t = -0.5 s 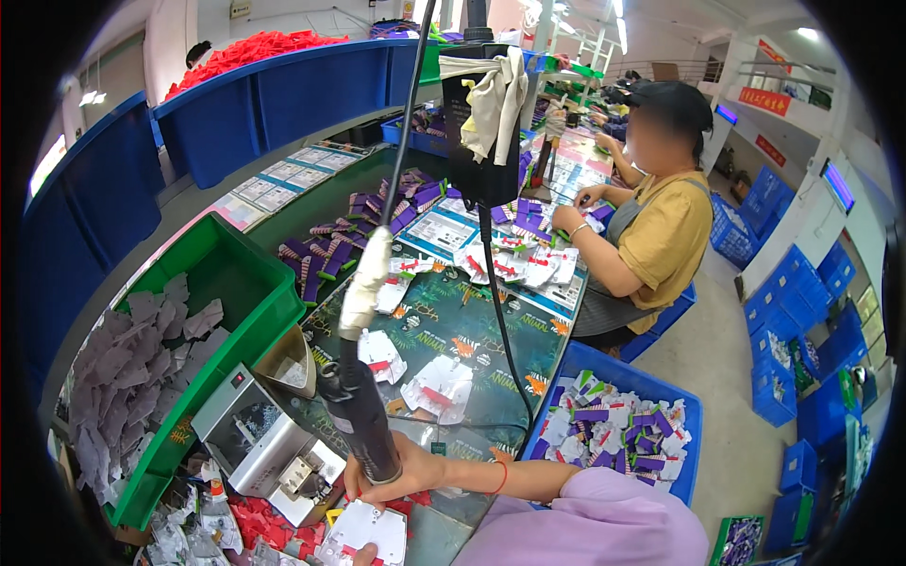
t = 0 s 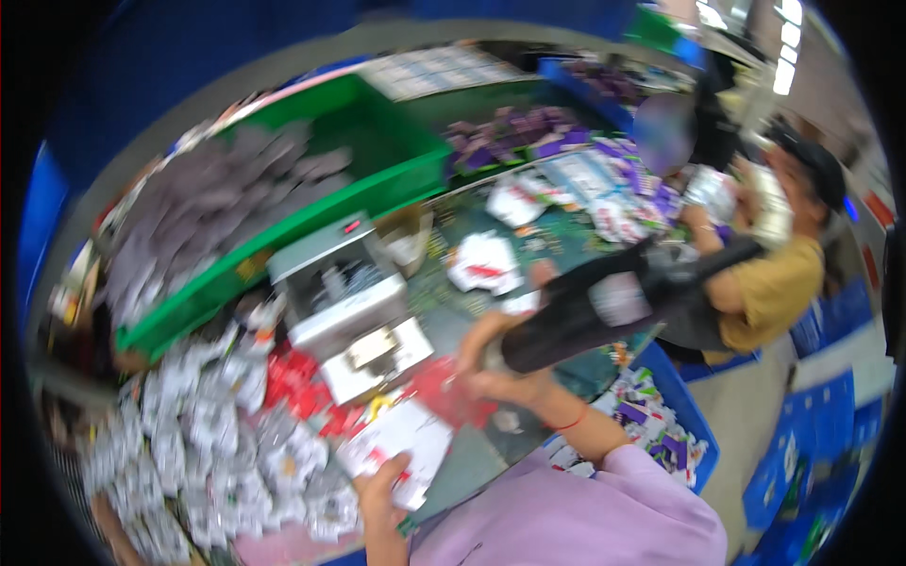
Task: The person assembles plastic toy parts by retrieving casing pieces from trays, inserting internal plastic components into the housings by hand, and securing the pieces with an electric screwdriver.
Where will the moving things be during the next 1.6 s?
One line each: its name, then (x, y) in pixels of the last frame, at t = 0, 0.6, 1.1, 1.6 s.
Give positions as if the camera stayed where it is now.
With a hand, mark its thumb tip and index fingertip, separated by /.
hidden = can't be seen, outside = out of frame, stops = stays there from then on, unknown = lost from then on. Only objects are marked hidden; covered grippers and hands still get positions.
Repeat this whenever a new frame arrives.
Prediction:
black electric screwdriver: (592, 308) (479, 314) (460, 319) (466, 375)
right hand: (468, 387)/(464, 364) (363, 383)/(363, 347) (379, 414)/(368, 386) (405, 460)/(390, 384)

